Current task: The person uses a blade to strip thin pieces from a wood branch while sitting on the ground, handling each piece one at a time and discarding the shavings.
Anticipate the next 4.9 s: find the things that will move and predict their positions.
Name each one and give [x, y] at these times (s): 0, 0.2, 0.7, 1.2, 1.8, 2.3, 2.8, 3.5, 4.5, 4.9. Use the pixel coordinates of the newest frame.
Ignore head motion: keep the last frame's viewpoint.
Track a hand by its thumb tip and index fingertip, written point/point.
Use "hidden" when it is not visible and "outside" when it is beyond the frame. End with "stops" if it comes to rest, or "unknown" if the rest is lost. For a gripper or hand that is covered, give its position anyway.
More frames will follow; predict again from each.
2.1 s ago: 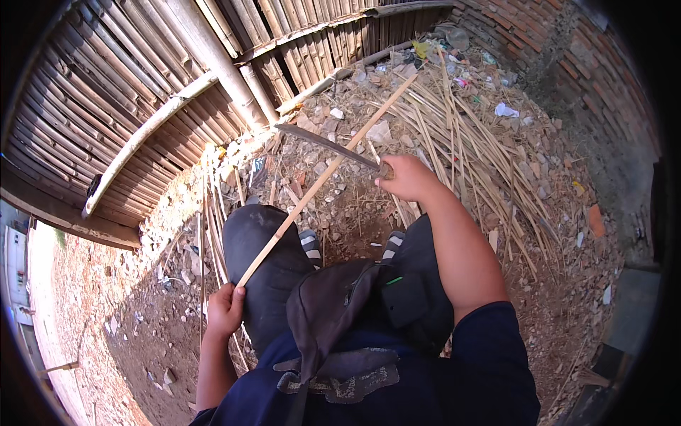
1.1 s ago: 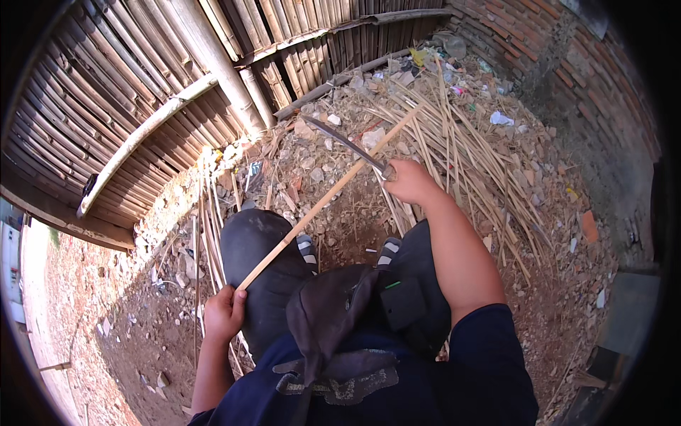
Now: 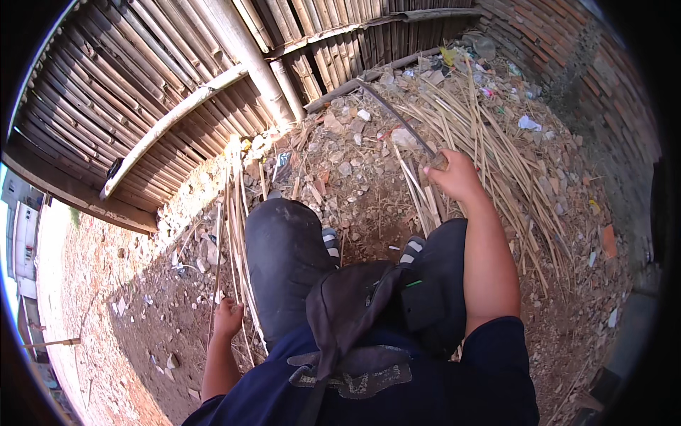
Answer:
machete: [402, 121] [424, 102] [502, 195] [476, 219] [469, 242] [469, 244] [498, 247] [539, 177] [488, 163] [486, 171]
pale bamboo strip: hidden hidden hidden [456, 204] [444, 225] [398, 225] [441, 196] [436, 137] [388, 176] [399, 194]
yellowish bamboo strip: hidden hidden hidden hidden hidden [446, 213] [464, 187] [479, 143] [460, 190] [462, 205]
left hand: [240, 306]/[230, 302] [261, 314]/[257, 310] [260, 333]/[260, 329] [240, 299]/[239, 295] [247, 312]/[246, 308] [255, 309]/[255, 306] [260, 296]/[261, 293] [354, 152]/[348, 136] [310, 152]/[274, 125] [307, 169]/[301, 146]
right hand: [428, 170]/[436, 158] [444, 160]/[456, 149] [488, 225]/[496, 225] [470, 256]/[478, 253] [468, 277]/[472, 273] [457, 286]/[463, 285] [478, 279]/[484, 280] [512, 233]/[523, 225] [498, 226]/[508, 214] [499, 239]/[508, 224]

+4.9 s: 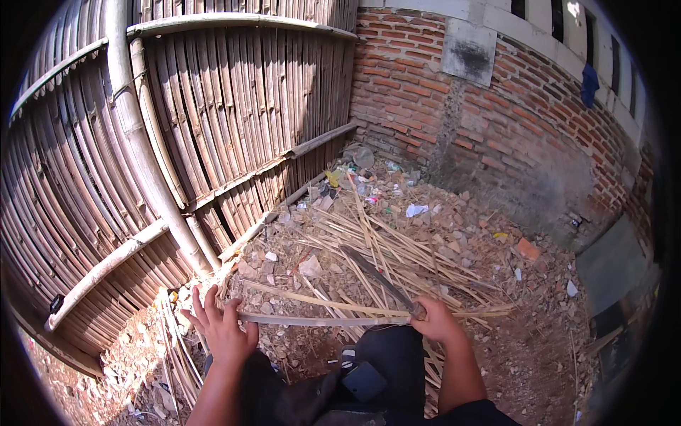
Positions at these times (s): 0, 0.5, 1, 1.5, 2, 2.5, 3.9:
machete: [381, 279] [341, 303] [358, 253] [291, 247] [280, 317] [284, 304] [279, 309]
pale bamboo strip: [319, 321] [314, 350] [317, 343] [288, 307] [273, 279] [288, 294] [301, 301]
yellowish bamboo strip: [372, 310] [367, 325] [369, 284] [332, 234] [321, 229] [315, 272] hidden
left hand: [245, 320]/[236, 304] [257, 374]/[237, 351] [243, 391]/[227, 395] [232, 405]/[222, 418] [231, 402]/[226, 415] [233, 408]/[228, 421] [239, 413]/[233, 425]
right hand: [410, 321]/[414, 307] [389, 327]/[387, 310] [396, 284]/[398, 269] [335, 284]/[340, 272] [329, 321]/[329, 311] [330, 318]/[329, 306] [325, 324]/[324, 312]

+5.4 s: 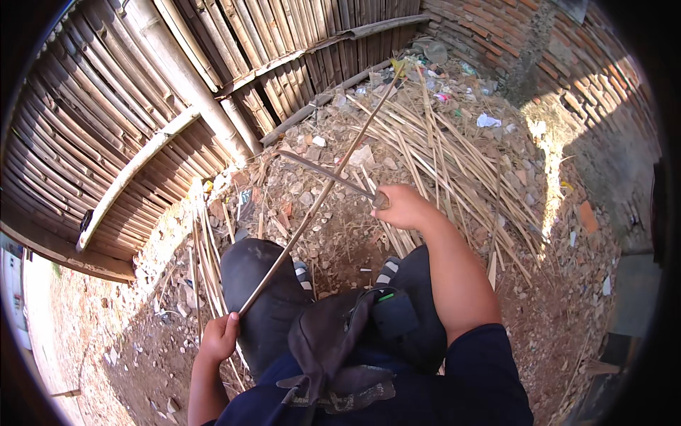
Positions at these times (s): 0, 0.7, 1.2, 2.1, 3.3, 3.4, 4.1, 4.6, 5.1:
machete: [330, 175] [313, 204] [332, 183] [331, 182] [355, 159] [359, 151] [351, 160] [362, 146] [345, 169]
pale bamboo strip: [325, 192] [342, 196] [346, 204] [349, 200] [358, 196] stops
right hand: [374, 215]/[375, 194] [370, 229]/[369, 212] [375, 222]/[375, 197] [381, 219]/[383, 199] [389, 208]/[396, 187] [393, 200]/[400, 181] [388, 204]/[394, 184] [391, 199]/[400, 180] [386, 209]/[391, 191]

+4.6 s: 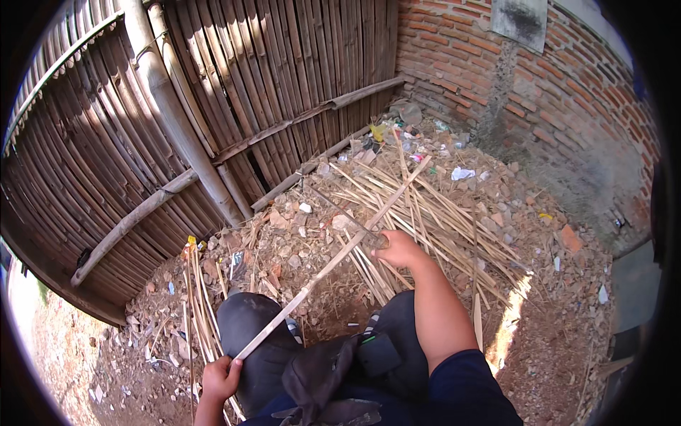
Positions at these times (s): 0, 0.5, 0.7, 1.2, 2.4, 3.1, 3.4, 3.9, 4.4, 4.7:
machete: [343, 211] [329, 232] [343, 212] [336, 222] [316, 237] [316, 240] [343, 216] [323, 225] [329, 220] [347, 220]
right hand: [370, 256]/[378, 238] [366, 265]/[370, 249] [373, 253]/[380, 239] [370, 261]/[375, 242] [361, 265]/[363, 250] [360, 266]/[362, 251] [374, 254]/[379, 238] [363, 259]/[367, 241] [368, 257]/[370, 243] [369, 256]/[373, 244]

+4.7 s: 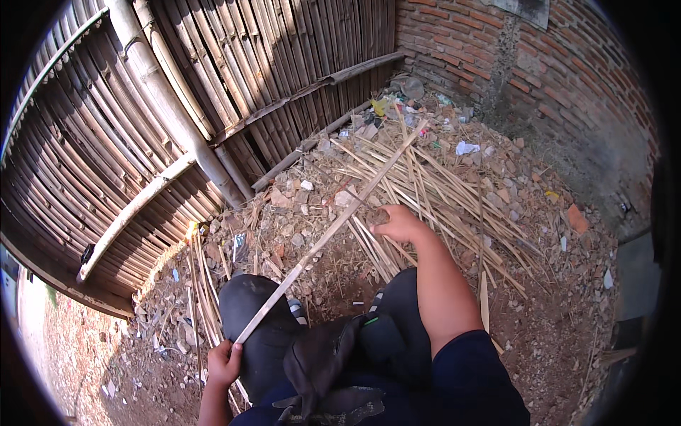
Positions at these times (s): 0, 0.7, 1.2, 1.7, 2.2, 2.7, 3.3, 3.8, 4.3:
machete: [346, 196] [341, 194] [347, 185] [355, 179] [350, 184] [340, 190] [338, 203] [341, 190] [321, 209]
pale bamboo strip: [333, 229] [327, 237] [323, 233] [325, 229] [322, 232] [317, 224] [327, 230] [327, 232] [327, 224]
right hand: [369, 233]/[373, 220] [373, 232]/[377, 213] [372, 227]/[377, 213] [372, 229]/[379, 214] [373, 233]/[375, 217] [367, 231]/[370, 219] [373, 239]/[372, 229] [369, 234]/[370, 222] [364, 242]/[363, 231]

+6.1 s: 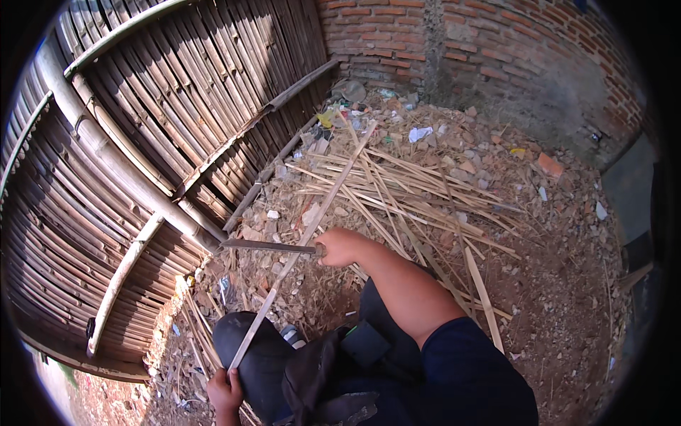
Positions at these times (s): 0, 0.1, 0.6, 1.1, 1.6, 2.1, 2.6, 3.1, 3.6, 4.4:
machete: [272, 246] [282, 239] [273, 247] [280, 224] [283, 231] [281, 229] [279, 227] [273, 243] stops
pale bamboo strip: [301, 244] [302, 247] [301, 244] [302, 243] [302, 247] [301, 245] [301, 244] [297, 241] [300, 247] [287, 249]
left hand: [234, 370]/[229, 382] [233, 369]/[229, 381] [233, 369]/[228, 382] [234, 369]/[229, 381] [234, 369]/[228, 382] [234, 369]/[229, 381] [234, 368]/[229, 382] [233, 369]/[229, 381] [238, 385]/[234, 394] [240, 378]/[235, 392]
right hand: [324, 263]/[320, 253] [329, 259]/[327, 249] [323, 262]/[322, 249] [326, 251]/[325, 235] [328, 255]/[326, 237] [327, 252]/[327, 238] [325, 251]/[324, 236] [324, 254]/[317, 239] [322, 254]/[320, 241] [323, 258]/[321, 245]

